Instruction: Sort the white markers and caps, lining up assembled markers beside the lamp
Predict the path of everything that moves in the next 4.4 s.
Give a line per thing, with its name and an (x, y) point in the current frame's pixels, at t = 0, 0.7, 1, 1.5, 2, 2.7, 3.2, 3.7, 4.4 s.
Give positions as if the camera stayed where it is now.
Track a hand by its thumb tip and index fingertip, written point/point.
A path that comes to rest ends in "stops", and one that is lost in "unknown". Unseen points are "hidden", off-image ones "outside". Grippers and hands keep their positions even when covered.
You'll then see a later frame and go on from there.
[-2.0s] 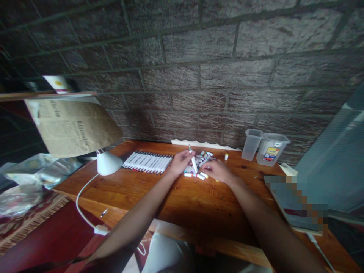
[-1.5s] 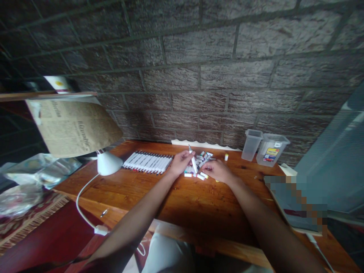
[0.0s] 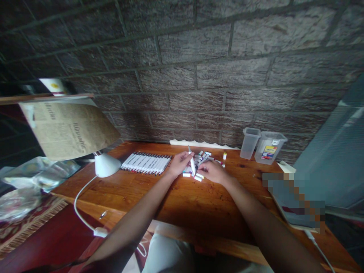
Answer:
white marker: (192, 162) (193, 163) (193, 163) (193, 163) (186, 157) (187, 155) (185, 152) stops
white marker cap: hidden hidden hidden hidden hidden hidden (208, 154) (202, 160) (200, 161)
left hand: (195, 154)/(194, 159) (197, 157)/(196, 160) (197, 158)/(196, 161) (197, 157)/(196, 161) (186, 148)/(185, 153) (184, 147)/(183, 152) (181, 146)/(182, 147) (178, 146)/(180, 141) (182, 147)/(184, 143)
right hand: (199, 171)/(198, 173) (198, 171)/(198, 174) (198, 171)/(198, 173) (199, 169)/(199, 173) (201, 176)/(197, 174) (201, 168)/(201, 164) (207, 157)/(205, 153) (201, 162)/(200, 159) (199, 164)/(197, 160)

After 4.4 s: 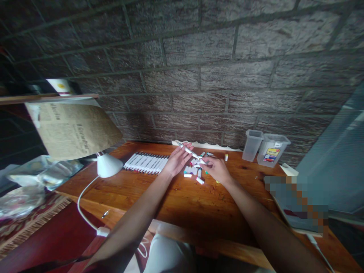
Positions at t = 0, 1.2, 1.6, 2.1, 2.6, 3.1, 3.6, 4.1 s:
white marker: (190, 152) (195, 156) (191, 153) (192, 154) (203, 162) (206, 163) (206, 162) (200, 158)
white marker cap with pale yellow end: hidden hidden hidden hidden hidden (219, 150) (212, 150) (211, 150)
left hand: (185, 148)/(187, 144) (193, 153)/(196, 151) (195, 155)/(198, 153) (198, 158)/(198, 152) (207, 172)/(206, 169) (208, 174)/(207, 173) (207, 174)/(207, 173) (201, 163)/(205, 155)
right hand: (202, 165)/(200, 161) (202, 164)/(200, 161) (199, 165)/(200, 158) (216, 173)/(217, 173) (215, 179)/(215, 179) (215, 154)/(216, 147) (213, 154)/(210, 146) (216, 152)/(213, 144)

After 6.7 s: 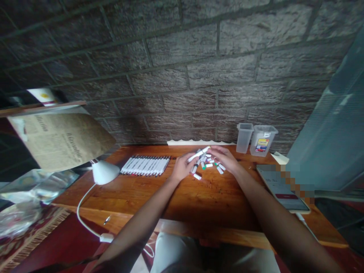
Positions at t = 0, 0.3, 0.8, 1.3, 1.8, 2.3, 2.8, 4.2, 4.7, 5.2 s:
white marker: (197, 155) (197, 157) (196, 159) (199, 160) (201, 159) (206, 153) (208, 152) (220, 150) (227, 153) (225, 153)
white marker cap: (191, 159) (191, 161) (190, 162) (191, 163) (193, 163) (195, 160) (199, 162) stops
white marker cap with pale yellow end: (206, 149) (207, 151) (206, 155) (208, 158) (211, 153) (218, 144) (215, 143) (224, 139) (234, 144) (230, 144)
left hand: (197, 160)/(198, 156) (198, 161)/(199, 157) (198, 162)/(198, 157) (200, 165)/(200, 161) (201, 164)/(202, 161) (200, 163)/(201, 162) (202, 166)/(201, 168) stops
right hand: (210, 150)/(208, 151) (207, 154)/(205, 149) (207, 153)/(207, 155) (206, 153)/(210, 163) (204, 157)/(203, 155) (212, 147)/(215, 151) (207, 150)/(205, 151) (223, 137)/(218, 146) (239, 135)/(233, 153) (234, 134)/(228, 149)

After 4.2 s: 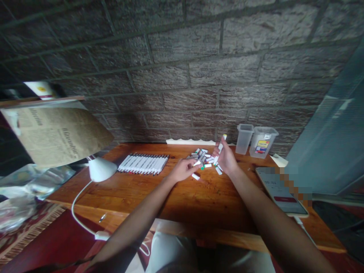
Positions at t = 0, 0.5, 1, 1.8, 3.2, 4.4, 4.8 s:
white marker: (220, 150) (226, 153) (224, 153) (215, 151) (208, 153) (213, 151) (210, 153)
white marker cap with pale yellow end: (224, 139) (234, 145) (230, 144) (227, 144) (218, 147) (223, 145) (220, 147)
left hand: (200, 167)/(197, 169) (200, 167)/(197, 169) (200, 166)/(198, 168) (200, 166)/(198, 166) stops
right hand: (223, 137)/(218, 146) (239, 136)/(232, 153) (234, 135)/(227, 149) (220, 139)/(214, 149) (198, 161)/(198, 157) (200, 157)/(199, 158) (198, 159)/(197, 160)

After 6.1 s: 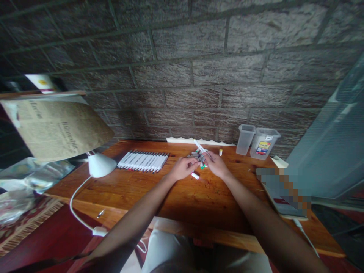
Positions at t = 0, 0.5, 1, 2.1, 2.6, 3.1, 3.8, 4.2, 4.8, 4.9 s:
white marker: (201, 149) (207, 146) (207, 148) (207, 147) (207, 148) (208, 147) (209, 149) (211, 150) (215, 145) (216, 144)
white marker cap: hidden hidden hidden (208, 161) (203, 161) (201, 156) (199, 158) (200, 157) (208, 156) (209, 156)
white marker cap with pale yellow end: (197, 143) (203, 136) (203, 137) (206, 133) (211, 133) (216, 138) (219, 140) (222, 144) (222, 135) (222, 133)
left hand: (201, 164)/(198, 168) (201, 166)/(197, 170) (201, 167)/(196, 171) (201, 165)/(200, 168) (200, 164)/(200, 165) (199, 162)/(199, 161) (199, 159)/(199, 165) (198, 158)/(197, 159) (195, 153)/(193, 159) (194, 152)/(194, 159)
right hand: (204, 153)/(201, 157) (207, 148)/(203, 149) (209, 146)/(203, 152) (206, 148)/(205, 145) (205, 150)/(206, 144) (204, 150)/(204, 151) (207, 150)/(205, 148) (205, 153)/(202, 150) unknown

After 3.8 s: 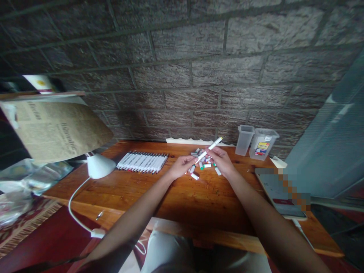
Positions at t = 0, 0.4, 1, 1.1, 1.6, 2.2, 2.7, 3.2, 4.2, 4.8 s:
white marker: (209, 149) (211, 151) (215, 146) (216, 144) (211, 145) (211, 147) (207, 149) (199, 151) (204, 157) (199, 162)
white marker cap: (199, 159) (199, 158) (207, 157) (209, 157) hidden hidden hidden hidden hidden hidden
white marker cap with pale yellow end: (218, 141) (222, 144) (222, 136) (222, 134) (207, 135) (205, 136) (202, 139) (194, 144) hidden hidden
left hand: (199, 159)/(198, 165) (198, 159)/(197, 159) (195, 153)/(193, 159) (194, 153)/(193, 160) (194, 153)/(193, 160) (195, 155)/(194, 163) (197, 157)/(195, 165) (197, 156)/(195, 163) (195, 156)/(195, 158) (200, 166)/(201, 166)

